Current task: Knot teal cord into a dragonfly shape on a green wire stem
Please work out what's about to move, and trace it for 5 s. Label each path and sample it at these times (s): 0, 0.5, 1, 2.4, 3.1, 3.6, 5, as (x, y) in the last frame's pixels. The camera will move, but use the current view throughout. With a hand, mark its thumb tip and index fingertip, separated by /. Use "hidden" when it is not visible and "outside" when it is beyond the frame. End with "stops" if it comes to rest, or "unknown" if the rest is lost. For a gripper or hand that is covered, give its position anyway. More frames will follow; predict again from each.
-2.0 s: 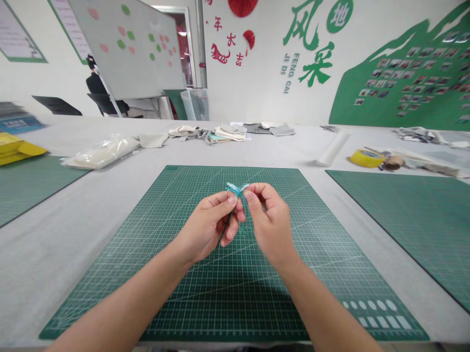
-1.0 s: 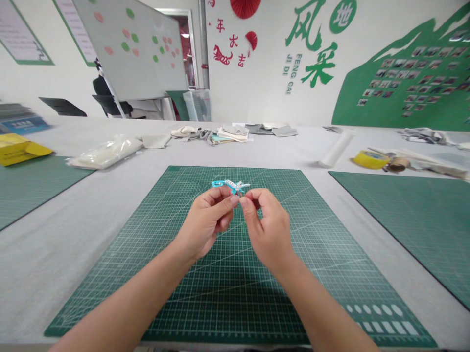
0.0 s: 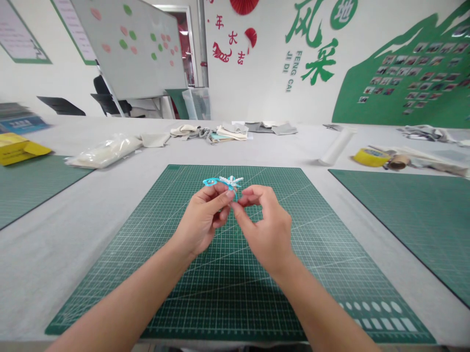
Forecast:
teal and white cord dragonfly on green wire stem: (229, 186) (223, 182) (224, 183) (222, 181) (227, 185) (231, 185) (242, 190)
left hand: (235, 193)/(229, 196) (232, 190)/(224, 189) (234, 193)/(226, 192) (229, 191)/(226, 188) (234, 192)/(229, 190) (235, 194)/(234, 192) (244, 199)/(246, 201)
right hand: (238, 204)/(241, 198) (245, 195)/(243, 198) (239, 196)/(240, 203) (240, 194)/(236, 206) (234, 212)/(224, 218) (238, 202)/(242, 200) (257, 195)/(254, 198)

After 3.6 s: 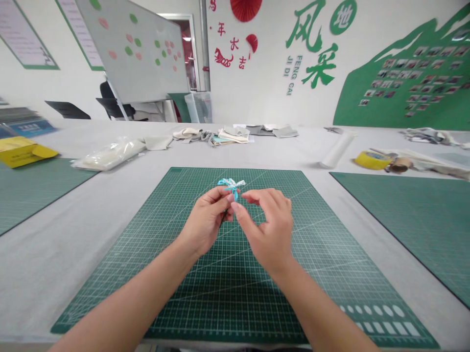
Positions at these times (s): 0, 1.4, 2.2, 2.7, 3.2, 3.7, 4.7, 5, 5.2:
teal and white cord dragonfly on green wire stem: (233, 188) (243, 192) (242, 193) (244, 194) (244, 194) (244, 194) (245, 194) (243, 192) (241, 190)
left hand: (236, 196)/(235, 194) (245, 201)/(247, 203) (243, 202)/(249, 203) (243, 204)/(250, 204) (244, 206)/(252, 206) (246, 206)/(253, 202) (247, 206)/(253, 201) (246, 204)/(251, 198) (244, 203)/(248, 195)
right hand: (239, 204)/(243, 202) (258, 197)/(254, 200) (250, 197)/(249, 198) (250, 197)/(250, 201) (252, 198)/(251, 204) (252, 200)/(249, 206) (251, 200)/(252, 205) (248, 202)/(249, 208) (246, 204)/(247, 205)

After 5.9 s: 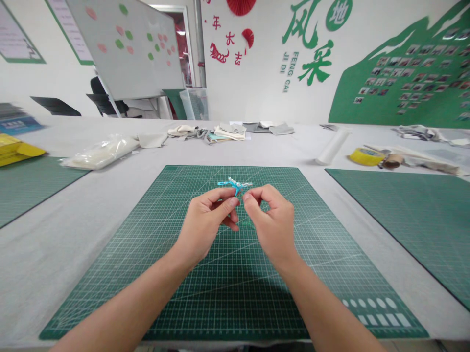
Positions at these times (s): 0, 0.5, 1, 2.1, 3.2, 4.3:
left hand: (240, 200)/(244, 194) (241, 201)/(245, 195) (243, 203)/(248, 198) (240, 200)/(243, 200) (242, 202)/(246, 199) (236, 200)/(236, 209)

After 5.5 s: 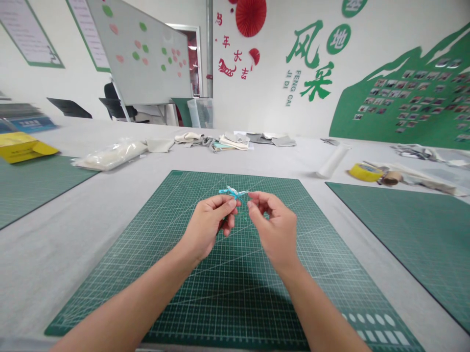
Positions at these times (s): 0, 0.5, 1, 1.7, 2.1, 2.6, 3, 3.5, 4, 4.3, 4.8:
teal and white cord dragonfly on green wire stem: (234, 195) (236, 194) (237, 194) (239, 195) (236, 195) (225, 186) (219, 184) (223, 186) (215, 183) (216, 184) (220, 189)
left hand: (239, 201)/(240, 208) (239, 200)/(239, 209) (239, 201)/(240, 206) (241, 203)/(240, 210) (240, 201)/(240, 211) (230, 193)/(229, 194) (222, 189)/(222, 190) (228, 192)/(226, 194) (221, 187)/(219, 188) (223, 189)/(222, 191) (227, 195)/(226, 195)
right hand: (252, 205)/(249, 197) (255, 200)/(250, 202) (244, 214)/(236, 219) (249, 203)/(243, 200) (264, 198)/(261, 201) (297, 247)/(299, 254) (378, 229)/(372, 235) (266, 205)/(270, 188) (225, 211)/(232, 220) (229, 215)/(233, 227) (245, 196)/(248, 209)

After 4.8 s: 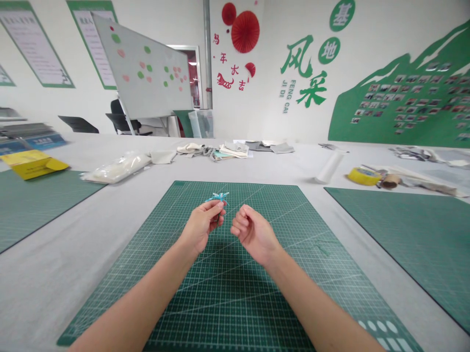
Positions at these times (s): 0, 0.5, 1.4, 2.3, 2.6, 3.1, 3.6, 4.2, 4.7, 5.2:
teal and white cord dragonfly on green wire stem: (220, 198) (225, 200) (241, 180) (234, 177) (233, 177) (228, 174) (243, 183) (243, 186) (242, 200) (249, 227)
left hand: (226, 205)/(225, 204) (232, 207)/(233, 208) (235, 209)/(233, 214) (227, 206)/(232, 201) (226, 205)/(231, 199) (223, 200)/(228, 196) (233, 207)/(237, 208) (233, 207)/(237, 205) (220, 207)/(226, 206) (226, 216)/(231, 221)
right hand: (243, 205)/(246, 218) (227, 217)/(230, 225) (237, 216)/(232, 211) (242, 208)/(241, 215) (246, 206)/(246, 213) (250, 202)/(249, 207) (242, 205)/(236, 199) (239, 209)/(237, 212) (244, 213)/(236, 214) (251, 205)/(249, 208)

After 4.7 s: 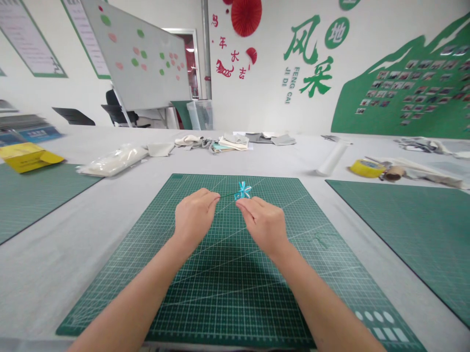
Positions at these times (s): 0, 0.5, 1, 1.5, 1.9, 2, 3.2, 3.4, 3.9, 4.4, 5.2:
teal and white cord dragonfly on green wire stem: (241, 193) (247, 220) (264, 227) (240, 180) (238, 186) (239, 189) (252, 188) (242, 180) (245, 197) (257, 238) (243, 182)
left hand: (218, 200)/(224, 200) (223, 209)/(229, 215) (232, 214)/(239, 218) (216, 193)/(219, 193) (212, 195)/(216, 194) (212, 196)/(217, 195) (223, 197)/(225, 199) (215, 193)/(217, 193) (218, 199)/(223, 200) (231, 216)/(236, 221) (216, 194)/(218, 194)
right hand: (242, 206)/(234, 207) (249, 198)/(247, 202) (248, 197)/(248, 200) (230, 212)/(229, 217) (227, 219)/(221, 226) (229, 218)/(222, 224) (235, 208)/(235, 211) (227, 216)/(225, 221) (232, 215)/(225, 219) (253, 195)/(251, 200) (227, 217)/(222, 224)

